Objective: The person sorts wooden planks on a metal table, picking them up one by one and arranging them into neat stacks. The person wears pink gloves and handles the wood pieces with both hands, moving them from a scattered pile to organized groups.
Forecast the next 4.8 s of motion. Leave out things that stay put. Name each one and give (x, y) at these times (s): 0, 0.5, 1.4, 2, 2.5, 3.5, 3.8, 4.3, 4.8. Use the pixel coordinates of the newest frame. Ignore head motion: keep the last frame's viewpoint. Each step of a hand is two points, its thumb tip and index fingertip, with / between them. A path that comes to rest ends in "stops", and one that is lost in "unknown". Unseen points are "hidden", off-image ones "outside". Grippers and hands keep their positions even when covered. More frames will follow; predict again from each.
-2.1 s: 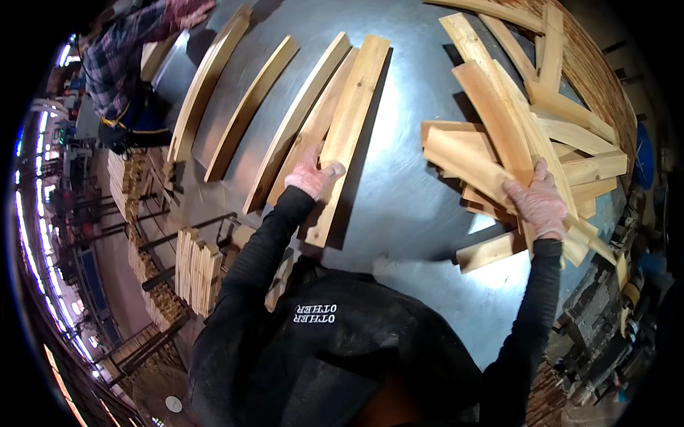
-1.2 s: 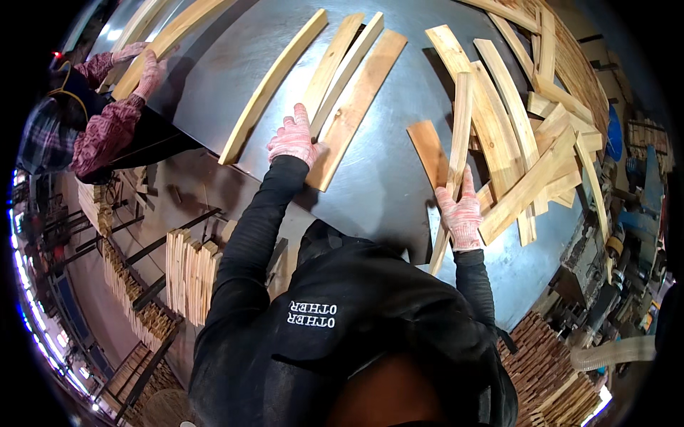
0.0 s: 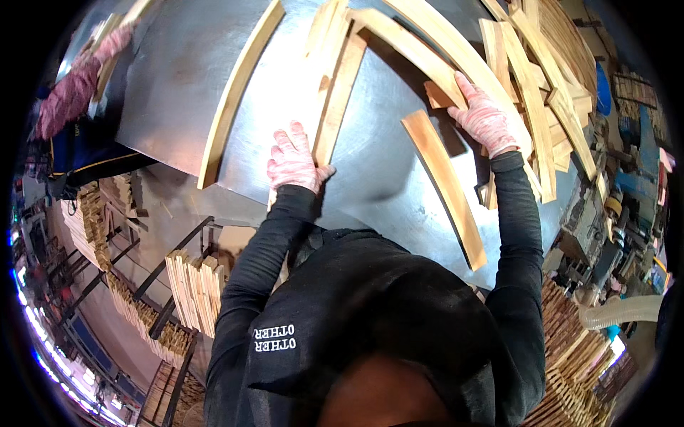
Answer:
reddish knotted wooden plank: (337, 101) (328, 106) (305, 101) stops
light wooden plank: (323, 96) (299, 99) stops
curved yellow wooden plank: (440, 73) (365, 115) (313, 103) stops
curved orange wooden plank: (447, 187) (447, 187) (515, 166) (415, 114) (433, 139) (362, 116) (223, 57) (238, 21) (238, 32)
curved knotted wooden plank: (486, 111) (486, 111) (486, 111) (469, 116) (406, 116) (357, 113) (229, 57) (243, 22) (244, 34)
curved pale wooden plank: (470, 59) (470, 59) (470, 59) (470, 59) (472, 118) (359, 113) (234, 57) (248, 24) (250, 35)
orange-brown wooden plank: hidden hidden (549, 152) (549, 152) (549, 152) (461, 126) (410, 115) (399, 98) (401, 109)
pale streaked wooden plank: hidden hidden hidden hidden (523, 128) (523, 128) (453, 86) (426, 75) (451, 105)
left hand: (329, 171)/(288, 122) (321, 176)/(288, 125) (352, 174)/(322, 127) (386, 145)/(373, 134) (410, 153)/(408, 137) (353, 146)/(335, 134) (225, 95)/(204, 88) (221, 87)/(203, 84) (406, 129)/(406, 129)
right hand: (452, 109)/(459, 78) (352, 106)/(361, 114) (451, 146)/(466, 114) (501, 117)/(512, 114) (478, 166)/(504, 138) (457, 144)/(430, 124) (417, 145)/(399, 133) (408, 149)/(397, 136) (431, 142)/(423, 135)

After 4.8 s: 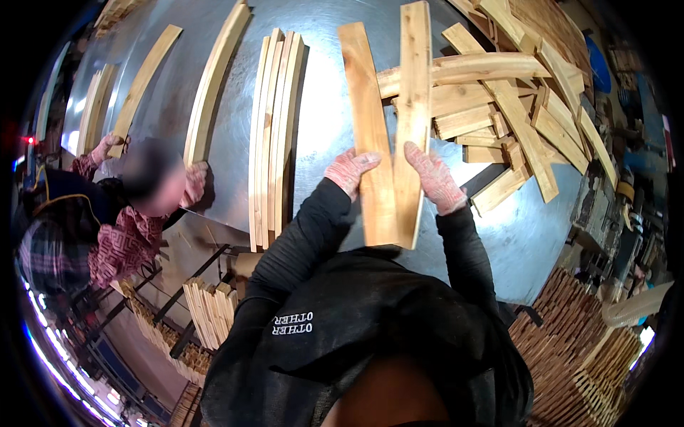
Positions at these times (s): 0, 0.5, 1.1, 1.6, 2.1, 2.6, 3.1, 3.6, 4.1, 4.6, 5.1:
orange-brown wooden plank: (370, 133) (344, 132) (352, 123) (299, 126) (302, 125) hidden hidden hidden hidden hidden hidden
pale streaked wooden plank: (413, 123) (331, 130) (194, 133) (194, 133) (194, 133) (194, 133) hidden hidden hidden hidden hidden
orange-streaked wooden plank: (481, 67) (481, 67) (481, 67) (469, 75) (403, 132) (310, 111) (254, 134) stops
yellow wooden plank: (511, 107) (511, 107) (511, 107) (511, 107) (508, 113) (407, 113) (349, 109) (232, 118) (229, 92) stops
tan wooden plank: hidden hidden hidden hidden hidden (474, 105) (474, 105) (473, 112) (354, 147) (318, 116) (336, 89)
golden wooden plank: hidden hidden hidden hidden hidden hidden hidden hidden (485, 125) (478, 136) (374, 169)
left hand: (377, 153)/(382, 151) (279, 146)/(275, 120) (260, 158)/(232, 144) (288, 167)/(249, 137) (360, 175)/(362, 152) (301, 179)/(281, 156) (355, 200)/(329, 158) (241, 179)/(238, 165) (317, 165)/(346, 163) (299, 177)/(287, 152) (327, 138)/(339, 112)
right hand: (408, 161)/(402, 154) (411, 121)/(392, 75) (332, 170)/(364, 141) (409, 72)/(425, 65) (493, 102)/(514, 89) (400, 82)/(391, 84) (332, 94)/(346, 85) (440, 100)/(453, 104) (314, 211)/(335, 206) (440, 159)/(444, 132) (270, 259)/(263, 157)

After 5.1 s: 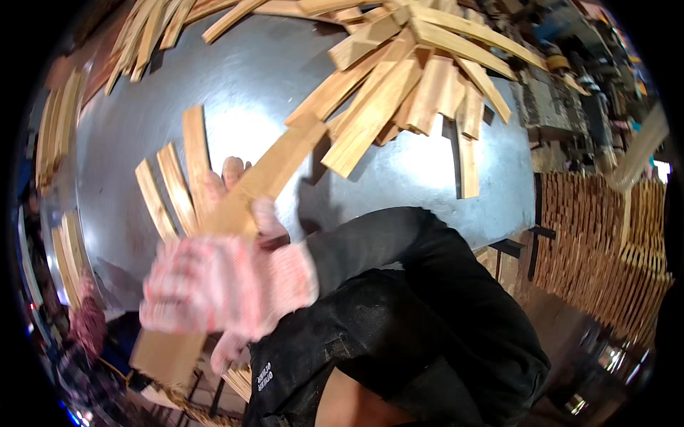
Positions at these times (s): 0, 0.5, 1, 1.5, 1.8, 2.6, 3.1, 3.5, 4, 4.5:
golden wooden plank: (235, 219) (327, 102) (370, 113) (315, 185) (272, 171) (328, 211) stops
curved yellow knotted plank: hidden (471, 49) (471, 49) (471, 49) (344, 92) (158, 257) (150, 268) (150, 268) hidden hidden
pinkish wooden plank: hidden (440, 79) (440, 79) (440, 79) (440, 79) (306, 153) (227, 209) (266, 185) (293, 194) (294, 198)
pale yellow wooden plank: hidden (454, 67) (417, 65) (359, 120) (360, 138) (360, 138) (310, 136) (299, 174) (289, 208) (276, 206)
knotted wooden plank: hidden hidden hidden hidden hidden (377, 121) (377, 121) (377, 121) (377, 136) (288, 197)
light wooden plank: hidden hidden hidden hidden hidden (320, 160) (320, 160) (320, 160) (320, 160) (412, 156)
left hand: (220, 208)/(220, 182) (332, 85)/(332, 82) (388, 127)/(361, 108) (334, 194)/(315, 186) (300, 199)/(278, 194) (154, 250)/(156, 238) (221, 218)/(237, 204) (279, 205)/(284, 197) (289, 200)/(293, 195) (302, 207)/(291, 196)
right hand: (216, 318)/(169, 254) (479, 84)/(493, 84) (424, 111)/(428, 106) (402, 202)/(408, 169) (376, 110)/(364, 56) (295, 177)/(313, 118) (280, 183)/(296, 137) (297, 183)/(319, 158) (347, 175)/(379, 143) (388, 154)/(429, 139)

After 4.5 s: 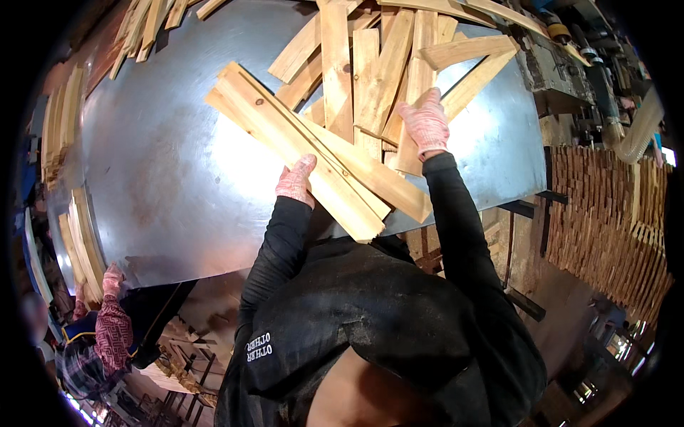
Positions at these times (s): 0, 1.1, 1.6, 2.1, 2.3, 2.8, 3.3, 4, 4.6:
golden wooden plank: (353, 160) (353, 160) (353, 160) (353, 160) (353, 160) (316, 136) (300, 127) (195, 165) (166, 185)
pinkish wooden plank: (305, 144) (270, 164) (275, 150) (272, 158) (270, 161) (159, 207) (159, 197) hidden hidden
pale yellow wooden plank: (286, 158) (259, 180) (265, 170) (263, 172) (261, 174) (164, 202) (165, 196) hidden hidden
knotted wooden plank: (299, 152) (270, 169) (274, 162) (270, 164) (267, 168) (170, 196) (173, 194) hidden hidden
light wooden plank: (419, 91) (264, 176) (261, 160) (269, 161) (265, 168) (171, 195) (173, 194) hidden hidden
tan wooden plank: (385, 73) (385, 73) (385, 91) (280, 132) (259, 176) (176, 194) (181, 193) hidden hidden
wooden plank with dark knot: (337, 75) (337, 75) (337, 75) (337, 75) (337, 75) (337, 75) (337, 75) (337, 75) (318, 121)
pale wooden plank: (367, 85) (367, 85) (367, 85) (367, 85) (367, 85) (367, 85) (367, 85) (369, 126) (335, 118)
left hand: (313, 158)/(302, 152) (268, 166)/(278, 158) (275, 159)/(280, 153) (258, 160)/(275, 149) (260, 168)/(270, 157) (176, 189)/(161, 195) (201, 211)/(176, 207) (225, 214)/(214, 211) (256, 182)/(273, 175)
right hand: (397, 105)/(436, 93) (294, 186)/(298, 146) (368, 146)/(397, 111) (370, 220)/(353, 193) (324, 219)/(313, 185) (375, 178)/(344, 177) (351, 162)/(312, 167) (367, 181)/(390, 143) (313, 161)/(330, 126)

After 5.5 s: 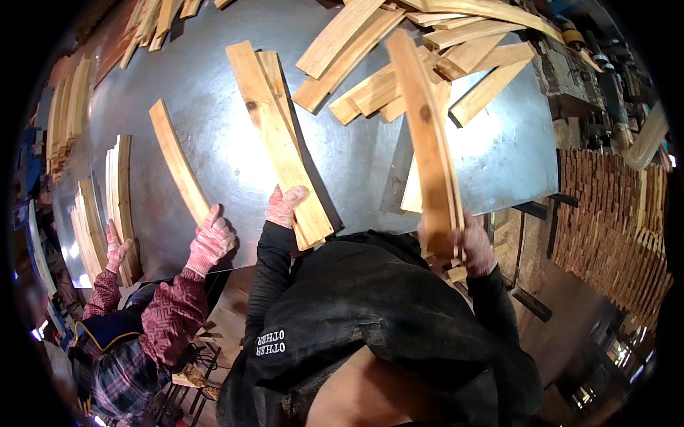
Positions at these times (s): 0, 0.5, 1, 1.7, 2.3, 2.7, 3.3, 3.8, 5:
wooden plank with dark knot: (278, 141) (292, 138) (223, 157) (183, 182) (183, 182) (183, 182) (183, 182) hidden hidden
pale wooden plank: (289, 147) (301, 136) (216, 159) (177, 194) (177, 194) (177, 194) (177, 194) hidden hidden
brown wooden plank: (440, 147) (297, 129) (232, 153) (189, 179) (189, 179) (189, 179) (189, 179) hidden hidden
orange-brown wooden plank: (427, 144) (303, 131) (296, 107) (238, 111) (198, 141) (191, 125) (182, 99) hidden hidden
curved yellow wooden plank: hidden hidden hidden hidden outside outside outside (248, 54) (248, 54)
broad tan wooden plank: hidden hidden hidden hidden outside outside (300, 4) (251, 103) (251, 103)
curved pinkish wooden plank: hidden hidden hidden hidden outside outside outside (163, 61) (124, 156)
pale pinkish wooden plank: hidden hidden hidden hidden hidden outside outside (222, 108) (222, 108)
left hand: (299, 190)/(295, 178) (316, 170)/(314, 165) (249, 209)/(235, 212) (229, 212)/(197, 211) (225, 208)/(205, 199) outside (302, 18)/(264, 11) (174, 76)/(170, 53) (79, 124)/(108, 98)
right hand: (448, 230)/(436, 199) (350, 200)/(343, 162) (346, 176)/(339, 142) (279, 166)/(272, 140) outside (351, 3)/(345, 11) (330, 30)/(324, 29) (316, 109)/(332, 91) (134, 62)/(140, 45)

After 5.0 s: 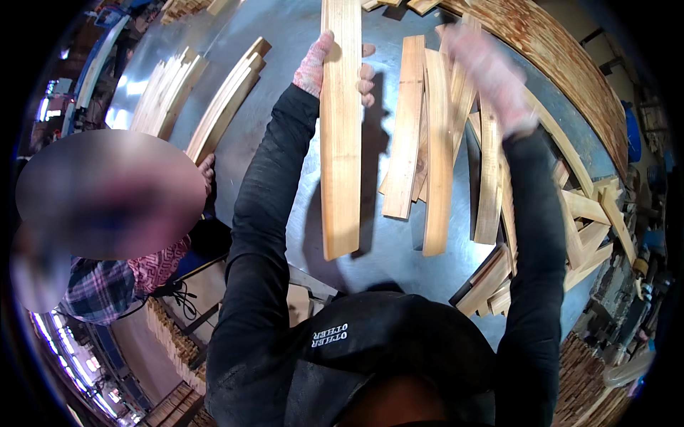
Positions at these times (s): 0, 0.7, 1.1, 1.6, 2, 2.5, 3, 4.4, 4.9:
broad tan wooden plank: (437, 149) (441, 143) (454, 109) (415, 84) (415, 84) (381, 67) (337, 150) (338, 236) (338, 236)
curved pinkish wooden plank: (341, 128) (352, 169) (378, 116) (344, 144) (301, 149) (258, 98) (220, 78) (226, 4) (234, 19)
pale pinkish wooden plank: (405, 128) (405, 128) (412, 122) (357, 131) (309, 142) (272, 101) (240, 85) (231, 3) (237, 21)
long curved tan plank: hidden hidden hidden hidden (465, 56) (465, 56) (465, 56) (387, 46) (341, 130)
curved tan wooden plank: hidden hidden hidden (455, 79) (413, 56) (445, 94) (445, 94) hidden hidden
left hand: (323, 32)/(375, 48) (359, 215)/(371, 200) (397, 185)/(370, 154) (342, 192)/(369, 172) (314, 202)/(328, 181) (276, 160)/(264, 150) (231, 133)/(236, 118) (236, 14)/(224, 13) (318, 123)/(326, 120)
right hand: (449, 70)/(450, 47) (430, 224)/(463, 203) (433, 173)/(473, 158) (439, 139)/(475, 127) (393, 111)/(412, 84) (356, 108)/(390, 85) (367, 162)/(366, 136) (395, 69)/(411, 59) (364, 185)/(387, 164)

